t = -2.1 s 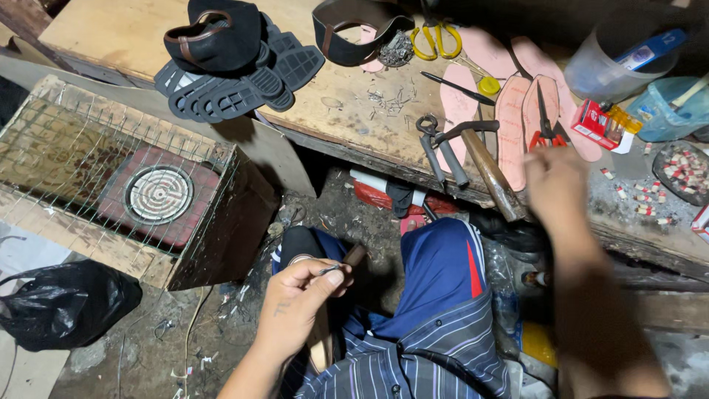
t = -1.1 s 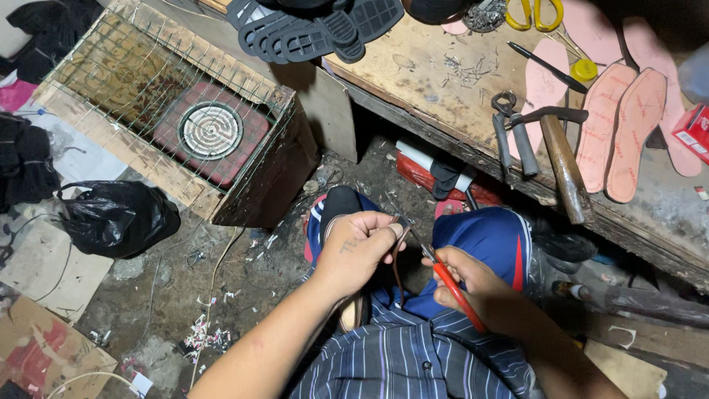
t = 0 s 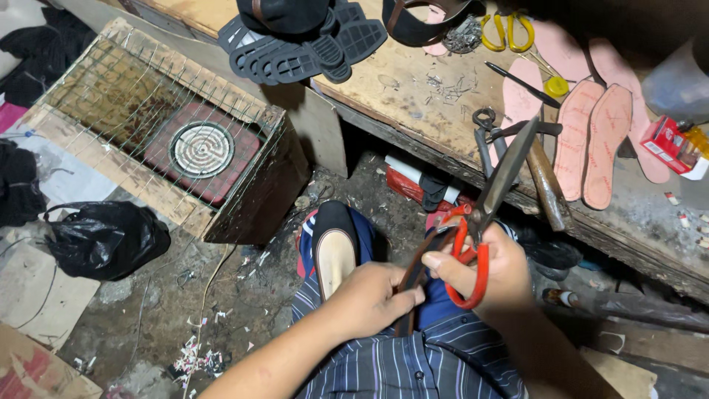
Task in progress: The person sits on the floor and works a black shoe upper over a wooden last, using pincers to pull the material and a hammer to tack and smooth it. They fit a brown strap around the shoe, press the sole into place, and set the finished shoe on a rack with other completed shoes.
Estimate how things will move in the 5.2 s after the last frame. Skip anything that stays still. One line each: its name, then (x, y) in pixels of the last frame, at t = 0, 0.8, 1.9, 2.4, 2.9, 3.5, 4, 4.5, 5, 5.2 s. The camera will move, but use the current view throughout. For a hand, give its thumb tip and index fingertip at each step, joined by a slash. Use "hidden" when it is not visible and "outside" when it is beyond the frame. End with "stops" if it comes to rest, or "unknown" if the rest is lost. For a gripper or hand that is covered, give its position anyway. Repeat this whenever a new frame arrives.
red-handled scissors: (479, 219) (415, 271) (637, 197) (598, 236) stops
brown and black strap: (419, 268) (295, 221) (273, 235) (342, 242) (330, 259) (349, 276) (368, 321) (367, 290) (381, 296) (382, 294)
black shoe on wooden last: (336, 253) (336, 253) (336, 253) (336, 253) (336, 253) (329, 279) (352, 325) (360, 301) (364, 300) (360, 293)
left hand: (420, 289)/(417, 273) (348, 216)/(345, 214) (322, 233)/(319, 227) (330, 232)/(337, 236) (301, 272)/(306, 273) (314, 276)/(326, 272) (334, 296)/(377, 291) (375, 304)/(360, 247) (378, 301)/(368, 251) (378, 297)/(370, 256)
right hand: (437, 260)/(444, 233) (410, 290)/(399, 272) (614, 223)/(633, 222) (403, 272)/(400, 267) (366, 274)/(357, 275) (388, 282)/(377, 286) (396, 299)/(385, 281) (473, 234)/(467, 222) (389, 258)/(383, 251) (387, 259)/(383, 251)

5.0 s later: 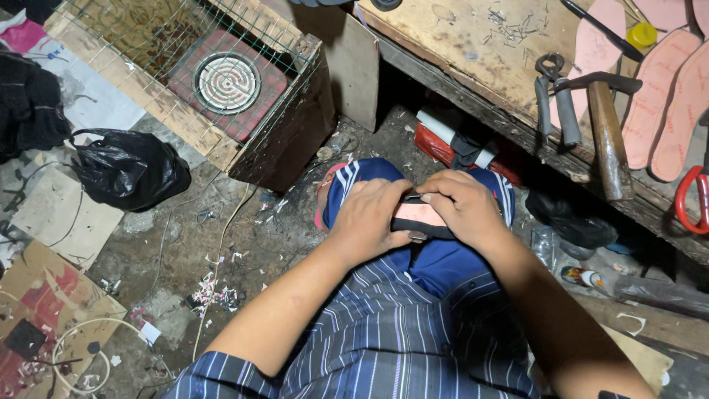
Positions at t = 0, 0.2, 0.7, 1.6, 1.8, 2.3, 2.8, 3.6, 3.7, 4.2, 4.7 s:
brown and black strap: (417, 235) (417, 233) (417, 226) (416, 214) (417, 210) (413, 217) (412, 213) (416, 201) (416, 200) (414, 205) (418, 198)
black shoe on wooden last: (421, 216) (419, 214) (415, 208) (405, 205) (415, 205) (416, 212) (416, 207) (440, 201) (440, 199) (436, 202) (442, 195)
wooden-handled hammer: (606, 133) (606, 133) (606, 133) (606, 133) (606, 133) (606, 133) (606, 133) (621, 133) (515, 196) (487, 231) (464, 234)
left hand: (413, 239)/(410, 185) (413, 235)/(410, 190) (410, 229)/(408, 186) (411, 218)/(409, 190) (410, 216)/(408, 203) (405, 213)/(401, 209) (406, 214)/(403, 199) (406, 207)/(399, 199) (405, 203)/(400, 195) (411, 226)/(404, 173) (414, 227)/(410, 175)
right hand: (428, 197)/(423, 190) (426, 198)/(422, 189) (430, 199)/(422, 188) (422, 208)/(418, 193) (427, 208)/(419, 195) (432, 211)/(420, 198) (419, 222)/(418, 206) (590, 184)/(594, 174) (541, 224)/(545, 206) (484, 259)/(499, 225) (477, 255)/(492, 221)

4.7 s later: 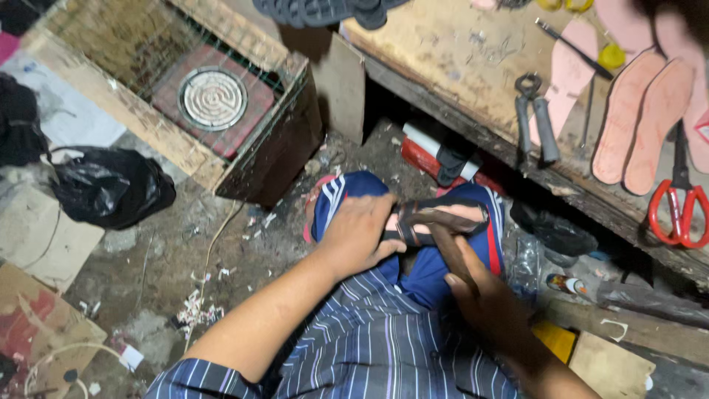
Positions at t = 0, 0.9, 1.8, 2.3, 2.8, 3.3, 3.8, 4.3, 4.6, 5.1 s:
brown and black strap: (407, 224) (497, 175) hidden hidden hidden hidden hidden hidden hidden hidden
black shoe on wooden last: (430, 222) (492, 178) hidden hidden hidden hidden hidden hidden hidden hidden
wooden-handled hammer: (452, 253) (646, 144) (646, 144) (646, 144) (646, 144) (647, 153) (575, 120) (567, 128) stops
bare wooden shoe last: hidden hidden hidden hidden hidden (480, 198) (449, 225) (450, 222) (438, 215) (373, 211)
pink insole: (658, 125) (658, 125) (658, 125) (658, 125) (658, 125) (658, 125) (658, 125) outside hidden (440, 212)
left hand: (404, 252)/(398, 201) (496, 230)/(502, 183) (385, 191)/(381, 168) (380, 196)/(381, 172) (433, 207)/(424, 178) (443, 225)/(455, 174) (421, 246)/(442, 190) (408, 244)/(415, 195) (400, 233)/(401, 185) (390, 234)/(389, 192)
right hand: (465, 279)/(478, 244) (541, 258)/(540, 200) unknown

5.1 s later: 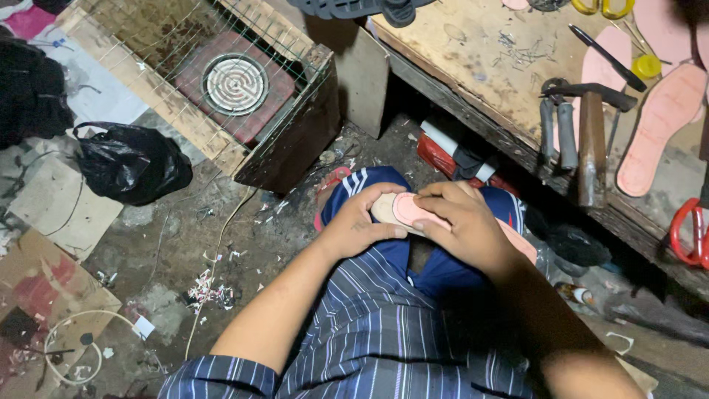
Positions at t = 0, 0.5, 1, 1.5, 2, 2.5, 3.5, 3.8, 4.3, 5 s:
bare wooden shoe last: (388, 211) (376, 211) (377, 209) (430, 190) (427, 200) (429, 197) (408, 220) (413, 216) (435, 217) (427, 203)
pink insole: (460, 225) (447, 220) (446, 222) (427, 217) (412, 227) (419, 220) (431, 209) (433, 209) (447, 212) (444, 205)
left hand: (403, 235)/(404, 193) (393, 233)/(398, 190) (391, 220)/(394, 185) (357, 216)/(363, 195) (353, 222)/(359, 198) (366, 215)/(369, 194) (394, 224)/(395, 185) (396, 225)/(398, 182) (396, 216)/(401, 180) (392, 203)/(398, 171)
right hand: (422, 228)/(419, 201) (411, 235)/(399, 203) (409, 236)/(395, 204) (502, 227)/(511, 210) (502, 239)/(505, 228) (507, 232)/(514, 222) (420, 223)/(427, 189) (419, 223)/(427, 188) (494, 88)/(496, 81) (503, 35)/(507, 39)

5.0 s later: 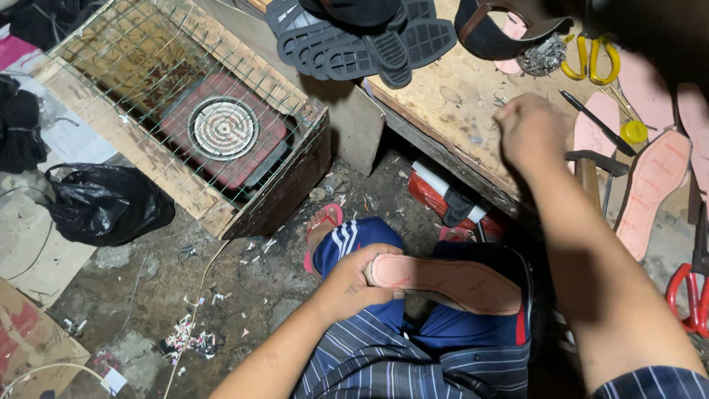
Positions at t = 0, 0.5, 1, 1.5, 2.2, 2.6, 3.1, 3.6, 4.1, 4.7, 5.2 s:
wooden-handled hammer: (587, 183) (587, 183) (587, 183) (587, 183) (587, 183) (587, 183) (587, 183) (587, 183) (587, 183) (595, 216) (461, 342)
bare wooden shoe last: (432, 296) (415, 309) (415, 321) (432, 319) (431, 315) (417, 321) (412, 327) (412, 326) (431, 329) (435, 340) (424, 338)
pink insole: (445, 280) (423, 292) (456, 314) (442, 302) (442, 297) (459, 316) (453, 321) (452, 319) (460, 321) (447, 324) (439, 324)
left hand: (395, 295)/(399, 257) (392, 312)/(399, 268) (397, 327)/(399, 282) (395, 318)/(397, 273) (396, 311)/(398, 268) (399, 327)/(399, 281) (396, 332)/(397, 283) (393, 328)/(395, 280) (392, 325)/(399, 282) (394, 334)/(401, 290) (395, 340)/(401, 294)
right hand: (503, 113)/(507, 117) (420, 261)/(418, 254) (392, 296)/(392, 290) (538, 150)/(543, 140) (482, 172)/(487, 166) (392, 298)/(387, 292) (387, 302)/(383, 300) (385, 302)/(381, 297) (380, 317)/(373, 308) (589, 272)/(612, 249) (448, 386)/(450, 370)

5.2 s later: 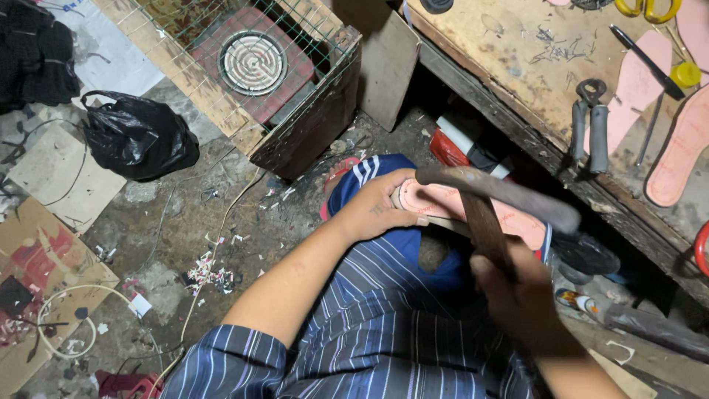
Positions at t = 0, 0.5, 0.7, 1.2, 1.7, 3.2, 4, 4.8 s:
wooden-handled hammer: (485, 227) (460, 223) (622, 179) outside stops
bare wooden shoe last: (449, 224) (445, 222) (462, 228) (491, 218) (496, 226) (418, 263) (436, 267) (462, 209)
pink insole: (465, 211) (478, 214) (473, 211) (509, 204) (453, 155) (462, 202) (484, 222) (464, 201)
left hand: (421, 224)/(430, 184) (419, 221)/(429, 182) (422, 223)/(427, 184) (498, 233)/(501, 187) (529, 203)/(521, 135) (457, 251)/(486, 238) (465, 275)/(485, 247) (497, 246)/(520, 215)
right hand: (470, 260)/(473, 251) (473, 257)/(471, 257) (599, 230)/(618, 221) (655, 228)/(703, 215) (474, 296)/(521, 240) (468, 238)/(463, 201) (513, 254)/(509, 225) (525, 246)/(530, 226)

